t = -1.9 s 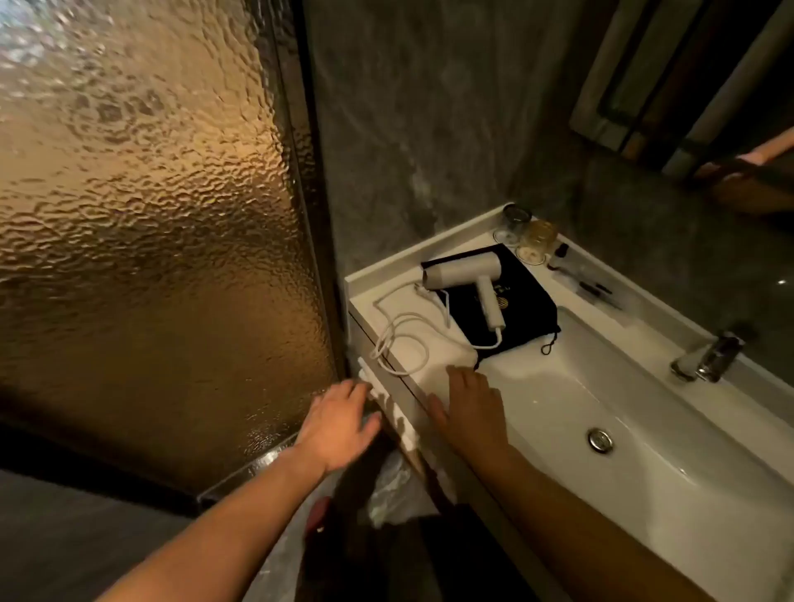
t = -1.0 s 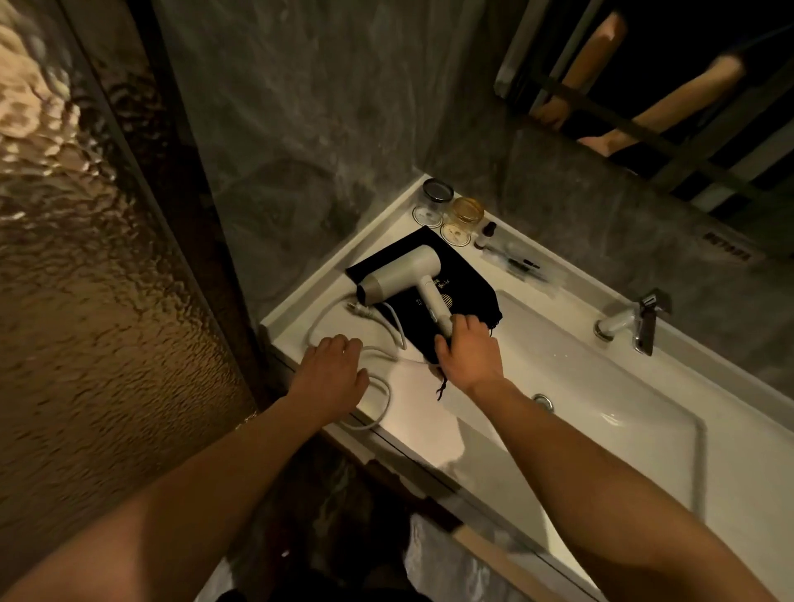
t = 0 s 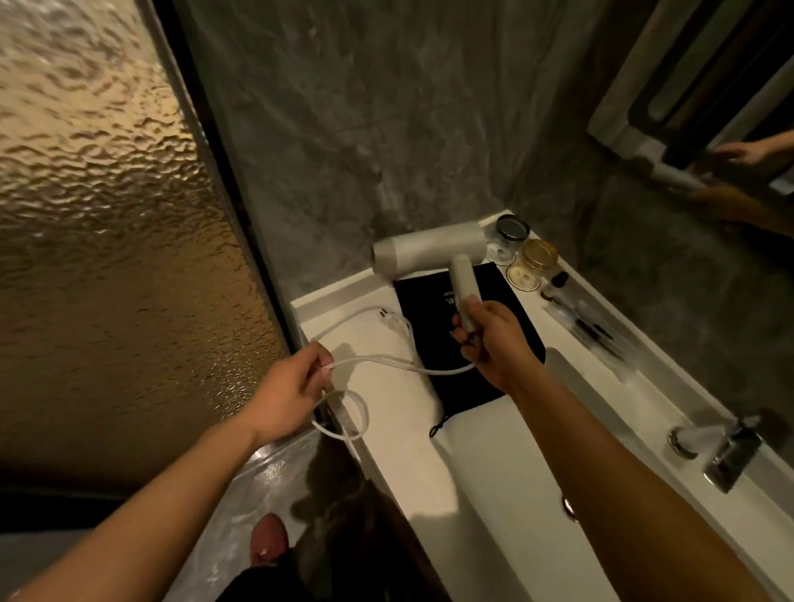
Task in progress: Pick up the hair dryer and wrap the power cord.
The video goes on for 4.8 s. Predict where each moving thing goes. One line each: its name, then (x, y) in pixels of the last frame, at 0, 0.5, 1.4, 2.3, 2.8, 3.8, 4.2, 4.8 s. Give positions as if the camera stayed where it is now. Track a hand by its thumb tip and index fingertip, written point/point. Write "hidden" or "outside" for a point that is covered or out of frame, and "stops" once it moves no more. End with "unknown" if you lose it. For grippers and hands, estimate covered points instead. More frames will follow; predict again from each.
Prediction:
white hair dryer with cord: (447, 254) (196, 190) outside outside outside outside outside outside
left hand: (327, 371)/(330, 372) (85, 542)/(99, 552) outside outside outside outside outside outside
right hand: (467, 300)/(462, 309) (291, 280)/(289, 295) outside outside outside outside outside outside

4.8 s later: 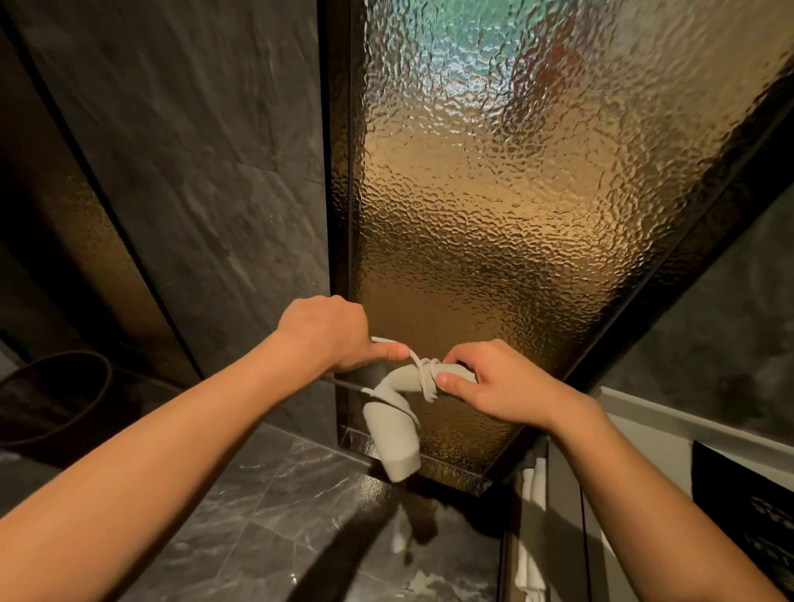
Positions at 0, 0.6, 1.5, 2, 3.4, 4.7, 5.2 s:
white hair dryer with cord: (395, 410) (375, 425) (349, 440) (335, 335) (323, 301) (338, 268) (336, 369)
left hand: (412, 353)/(346, 342) (382, 339)/(368, 322) (363, 315)/(330, 304) (376, 352)/(334, 383) (339, 358)/(333, 394) (338, 352)/(325, 392) (349, 312)/(320, 297)
right hand: (436, 376)/(448, 383) (417, 397)/(425, 402) (396, 410)/(401, 418) (424, 340)/(400, 341) (405, 322)/(385, 327) (413, 299)/(399, 305) (373, 364)/(383, 363)

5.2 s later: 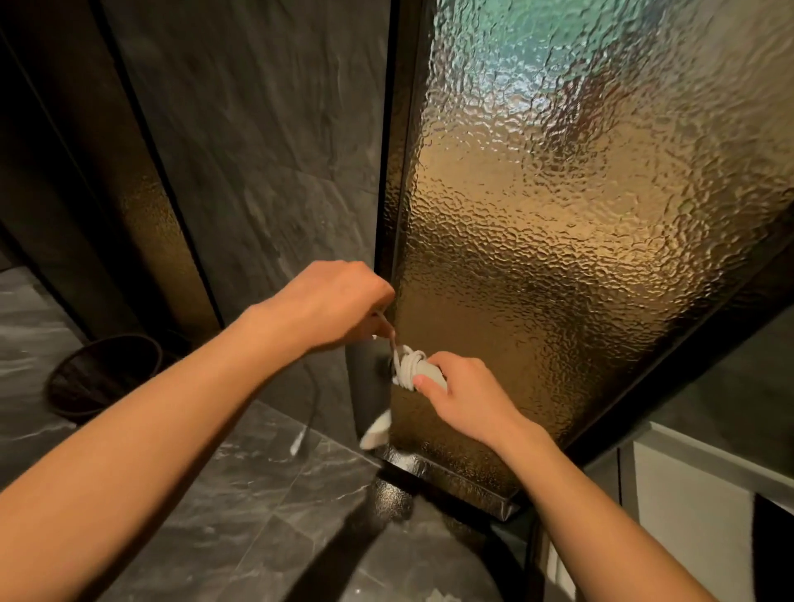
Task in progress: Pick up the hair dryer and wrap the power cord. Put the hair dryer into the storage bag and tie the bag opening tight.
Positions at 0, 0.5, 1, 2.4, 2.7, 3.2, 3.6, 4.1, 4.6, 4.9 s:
white hair dryer with cord: (381, 379) (349, 343) (442, 317) (403, 392) (381, 406) (502, 313) (557, 349) (714, 452) outside outside
left hand: (399, 323)/(372, 307) (393, 332)/(370, 344) (405, 363)/(392, 365) (425, 341)/(429, 339) (473, 321)/(451, 315) (523, 371)/(523, 390) (568, 419)/(592, 417) (707, 530)/(714, 516) outside outside
right hand: (417, 377)/(425, 376) (457, 345)/(431, 344) (478, 342)/(480, 348) (448, 385)/(454, 385) (476, 393)/(467, 401) (604, 373)/(560, 362) (605, 419)/(606, 410) (747, 532)/(774, 532) outside outside

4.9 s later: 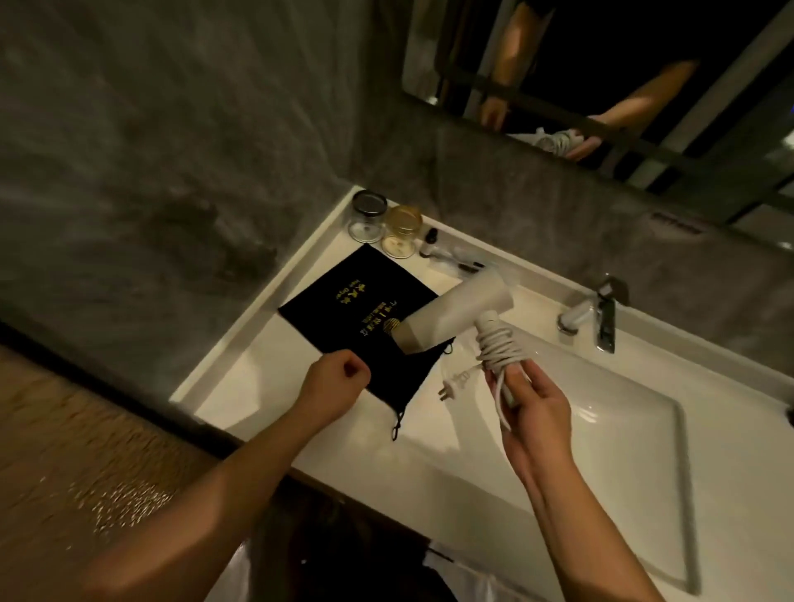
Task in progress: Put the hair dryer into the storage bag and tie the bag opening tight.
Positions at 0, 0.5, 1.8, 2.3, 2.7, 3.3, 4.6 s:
white hair dryer with cord: (471, 315) (547, 347) (433, 351) (414, 367) (415, 357) (387, 376) (382, 341)
black drawstring storage bag: (366, 318) (369, 314) (328, 370) (351, 402) (351, 332) (346, 332) (369, 346)
left hand: (365, 373)/(366, 376) (424, 370)/(414, 351) (390, 314)/(379, 322) (396, 310)/(392, 320) (385, 363)/(403, 337) (337, 414)/(302, 400) (287, 343)/(306, 349)
right hand: (508, 371)/(504, 355) (582, 401)/(576, 386) (468, 390)/(462, 371) (447, 394)/(435, 378) (422, 362)/(416, 360) (384, 361)/(378, 350) (453, 304)/(455, 313)

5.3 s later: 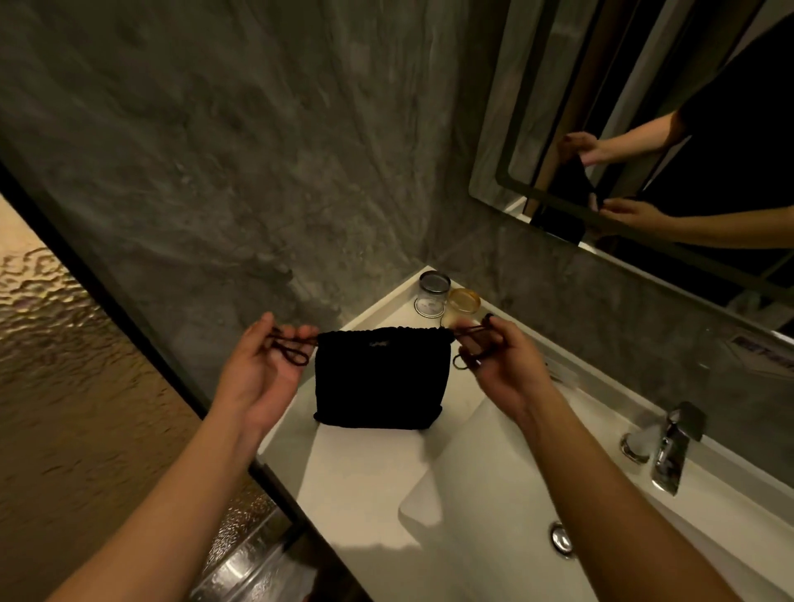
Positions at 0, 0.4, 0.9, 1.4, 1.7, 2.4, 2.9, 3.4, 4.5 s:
black drawstring storage bag: (381, 377) (382, 408) (383, 473) (382, 480) (384, 478) (517, 550) outside outside outside
left hand: (277, 314)/(274, 326) (261, 332)/(241, 351) (340, 455)/(331, 472) (357, 454)/(337, 474) (357, 450)/(363, 449) (503, 496)/(514, 501) outside outside outside
right hand: (482, 322)/(482, 335) (518, 342)/(529, 352) (455, 450)/(467, 465) (407, 462)/(408, 479) (413, 466)/(406, 475) (567, 583)/(560, 556) outside outside outside

